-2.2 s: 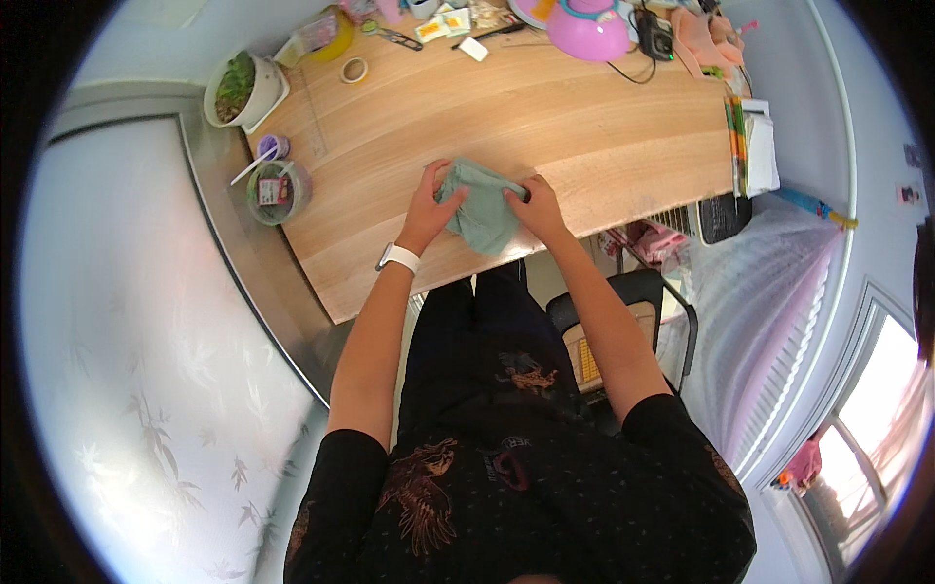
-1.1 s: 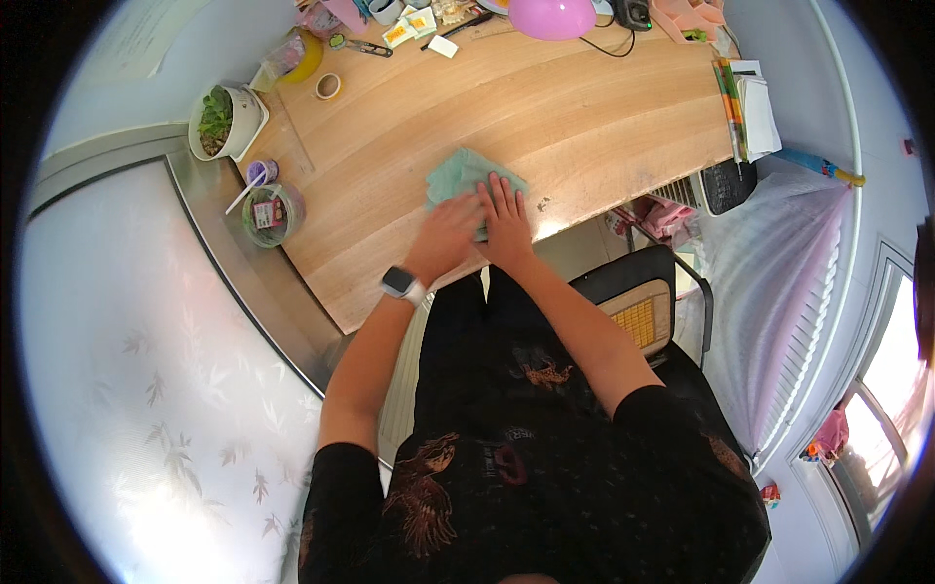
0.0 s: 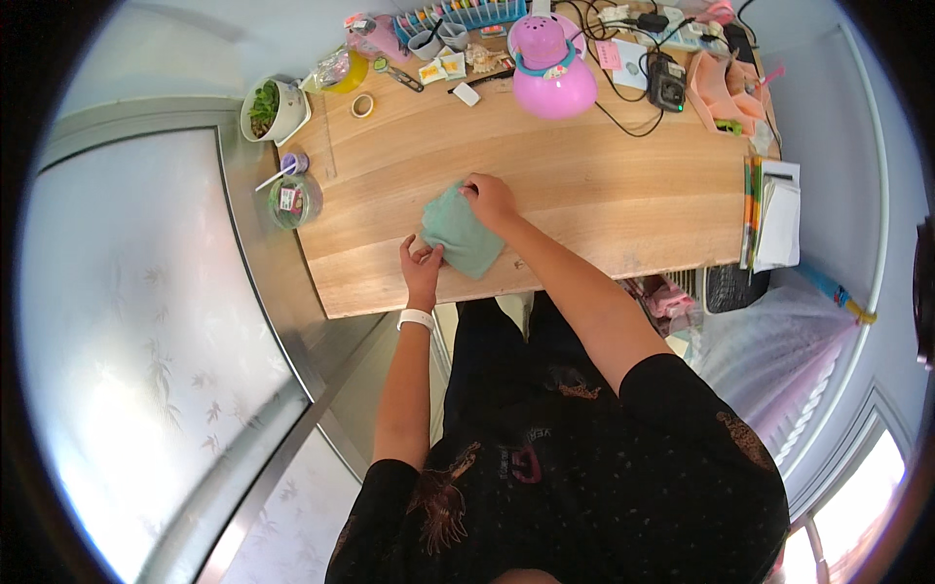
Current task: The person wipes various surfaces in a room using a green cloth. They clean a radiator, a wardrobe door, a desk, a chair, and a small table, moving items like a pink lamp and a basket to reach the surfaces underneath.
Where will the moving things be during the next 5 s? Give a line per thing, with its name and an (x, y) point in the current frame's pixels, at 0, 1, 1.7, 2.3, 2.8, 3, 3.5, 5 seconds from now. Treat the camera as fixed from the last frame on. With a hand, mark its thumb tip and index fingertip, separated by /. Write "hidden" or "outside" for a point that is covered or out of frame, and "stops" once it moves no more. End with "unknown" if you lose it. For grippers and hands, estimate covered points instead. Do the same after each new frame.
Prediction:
green cloth: (462, 231) (477, 220) (355, 265) (423, 258) (660, 222) (663, 226) (442, 261) (669, 247)
left hand: (440, 245)/(417, 234) (442, 240)/(433, 227) (373, 239)/(343, 234) (454, 233)/(425, 220) (686, 250)/(695, 219) (669, 270)/(693, 246) (476, 279)/(468, 246) (665, 277)/(696, 271)
right hand: (461, 191)/(468, 187) (503, 171)/(507, 170) (602, 310)/(607, 299) (624, 317)/(625, 316) (656, 356)/(654, 357) (650, 356)/(652, 355) (581, 299)/(585, 293) (655, 350)/(654, 352)

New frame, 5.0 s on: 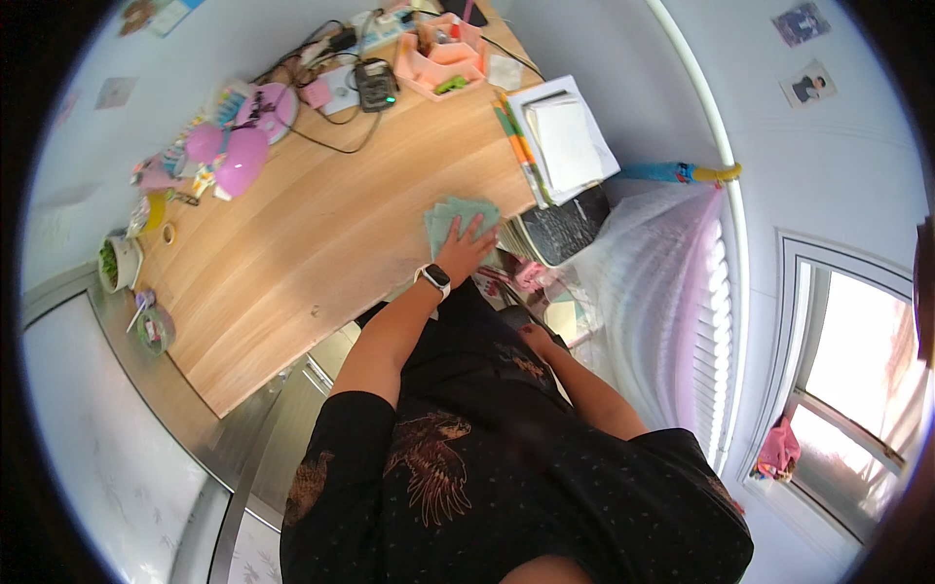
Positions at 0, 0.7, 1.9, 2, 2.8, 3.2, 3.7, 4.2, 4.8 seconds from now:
green cloth: (459, 229) (278, 340) (259, 276) (247, 274) (274, 277) (249, 249) (236, 272) (203, 261) (290, 279)
left hand: (470, 259)/(498, 238) (255, 340)/(263, 322) (231, 306)/(205, 336) (234, 307)/(206, 337) (232, 301)/(206, 329) stops
right hand: (515, 329)/(518, 331) (286, 324)/(288, 312) (251, 291)/(241, 258) (240, 288)/(230, 255) (288, 296)/(264, 271) (239, 250)/(249, 233) (253, 276)/(230, 269) (226, 278)/(204, 270) (308, 302)/(281, 283)

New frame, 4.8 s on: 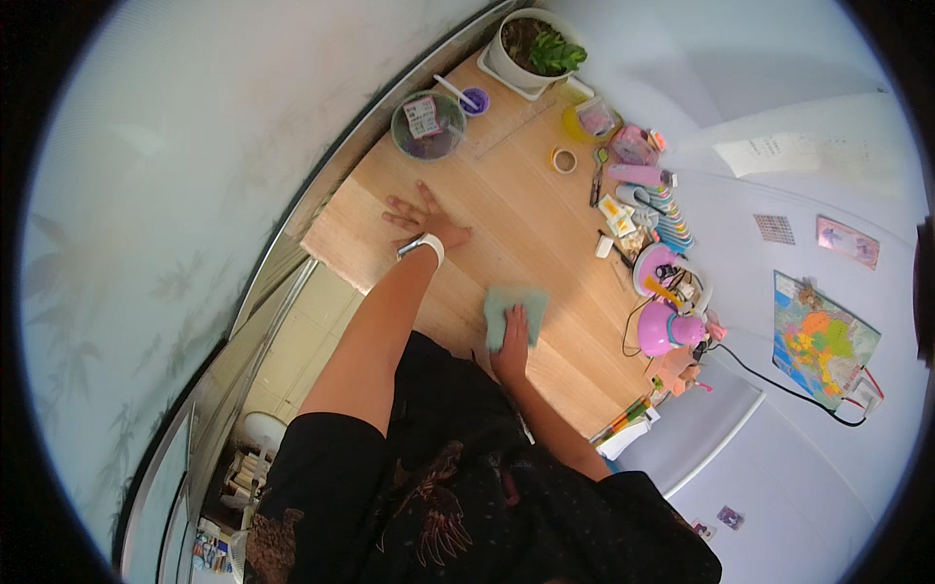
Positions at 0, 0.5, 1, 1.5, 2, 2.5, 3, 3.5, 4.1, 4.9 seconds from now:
green cloth: (514, 315) (498, 305) (514, 303) (565, 356) (554, 360) (571, 389) (570, 401) (573, 381) (589, 509) (628, 514)
left hand: (473, 232)/(414, 183) (471, 230)/(411, 180) (465, 223)/(414, 170) (415, 273)/(413, 238) (460, 315)/(448, 278) (489, 348)/(480, 330) (507, 336)/(520, 313) (482, 344)/(511, 336) (487, 312)/(487, 288) (509, 339)/(514, 312)
right hand: (494, 336)/(508, 306) (486, 338)/(488, 305) (489, 328)/(505, 307) (549, 378)/(556, 359) (533, 371)/(550, 355) (548, 394)/(570, 383) (546, 402)/(565, 391) (553, 391)/(566, 375) (588, 521)/(586, 508) (621, 508)/(633, 516)

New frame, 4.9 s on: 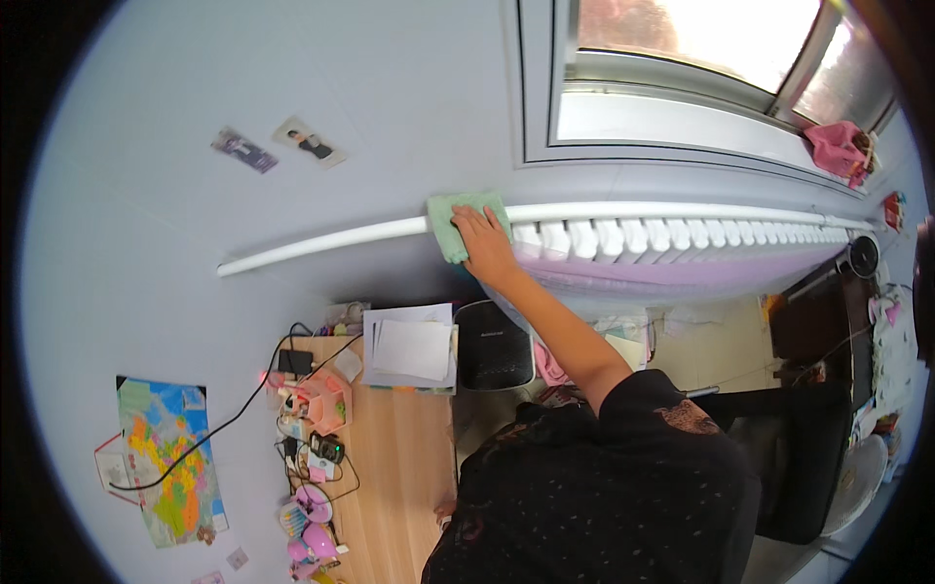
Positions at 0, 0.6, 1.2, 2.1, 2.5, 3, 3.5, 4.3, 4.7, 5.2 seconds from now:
green cloth: (466, 225) (599, 203) (351, 234) (438, 216) (329, 238) (530, 205) (518, 264) (505, 276) (444, 458) (413, 451)
left hand: (459, 485)/(444, 488) (456, 462)/(437, 473) (453, 469)/(435, 483) (471, 497)/(450, 514) (481, 490)/(449, 513) (472, 490)/(455, 517) (462, 491)/(452, 497) (469, 498)/(450, 505) (483, 503)/(448, 502) (465, 544)/(441, 537)
right hand: (471, 248)/(458, 219) (584, 220)/(597, 196) (341, 245)/(339, 229) (437, 237)/(426, 211) (330, 249)/(317, 240) (554, 224)/(527, 209) (549, 285)/(529, 266) (512, 313)/(500, 279) (463, 468)/(445, 471) (431, 472)/(408, 462)

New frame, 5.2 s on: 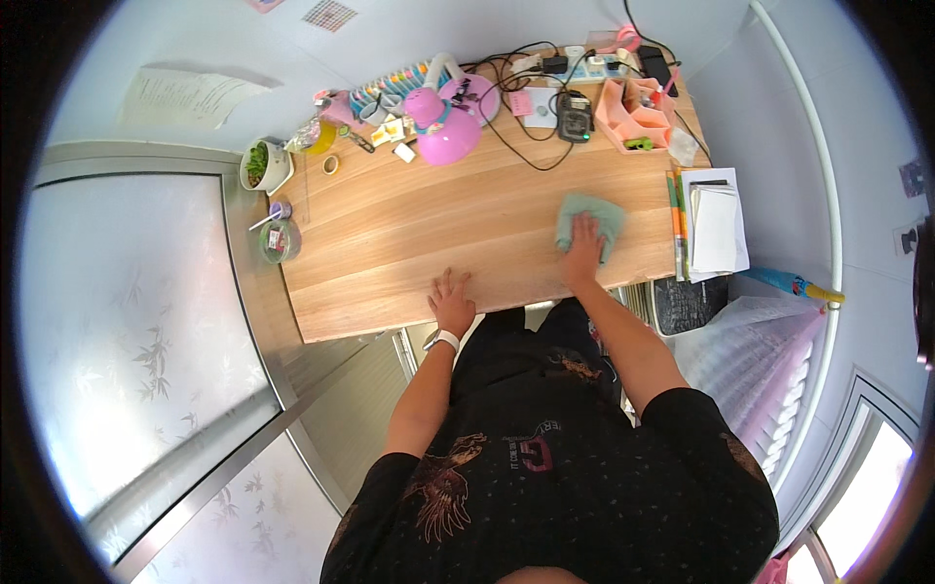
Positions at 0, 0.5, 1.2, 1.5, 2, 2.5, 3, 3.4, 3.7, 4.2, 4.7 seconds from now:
green cloth: (589, 226) (519, 219) (505, 189) (448, 257) (413, 247) (349, 219) (458, 252) (460, 291) (487, 279) (366, 254) (368, 259)
right hand: (564, 250)/(572, 220) (529, 250)/(508, 224) (495, 219)/(491, 187) (464, 281)/(438, 259) (430, 282)/(398, 256) (369, 251)/(338, 229) (471, 273)/(444, 251) (453, 280)/(450, 266) (526, 262)/(524, 247) (619, 369)/(622, 362) (629, 370)/(631, 362)

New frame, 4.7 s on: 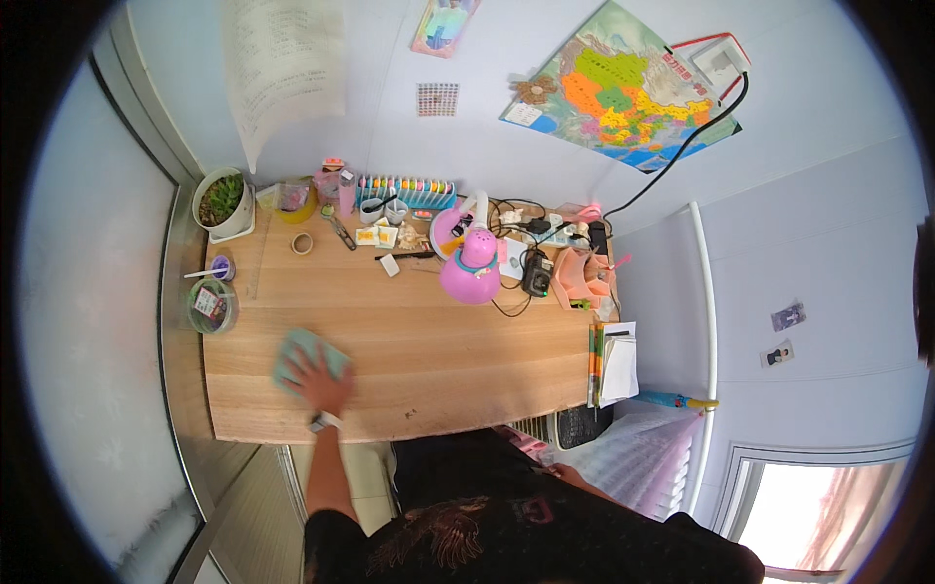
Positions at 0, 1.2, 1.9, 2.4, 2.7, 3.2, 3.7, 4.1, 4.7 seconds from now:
green cloth: (308, 364) (380, 401) (475, 392) (430, 344) (441, 348) (400, 353) (425, 394) (421, 353) (419, 558)
left hand: (345, 369)/(314, 345) (416, 410)/(400, 384) (504, 417)/(498, 387) (462, 368)/(450, 331) (464, 384)/(462, 347) (406, 391)/(426, 364) (414, 421)/(441, 401) (441, 368)/(443, 339) (416, 571)/(429, 566)
right hand: (549, 472)/(547, 466) (521, 482)/(515, 476) (539, 502)/(535, 494) (551, 490)/(544, 485) (507, 514)/(501, 511) (468, 520)/(461, 517) (371, 532)/(372, 526) (325, 544)/(324, 539) (276, 534)/(264, 521)

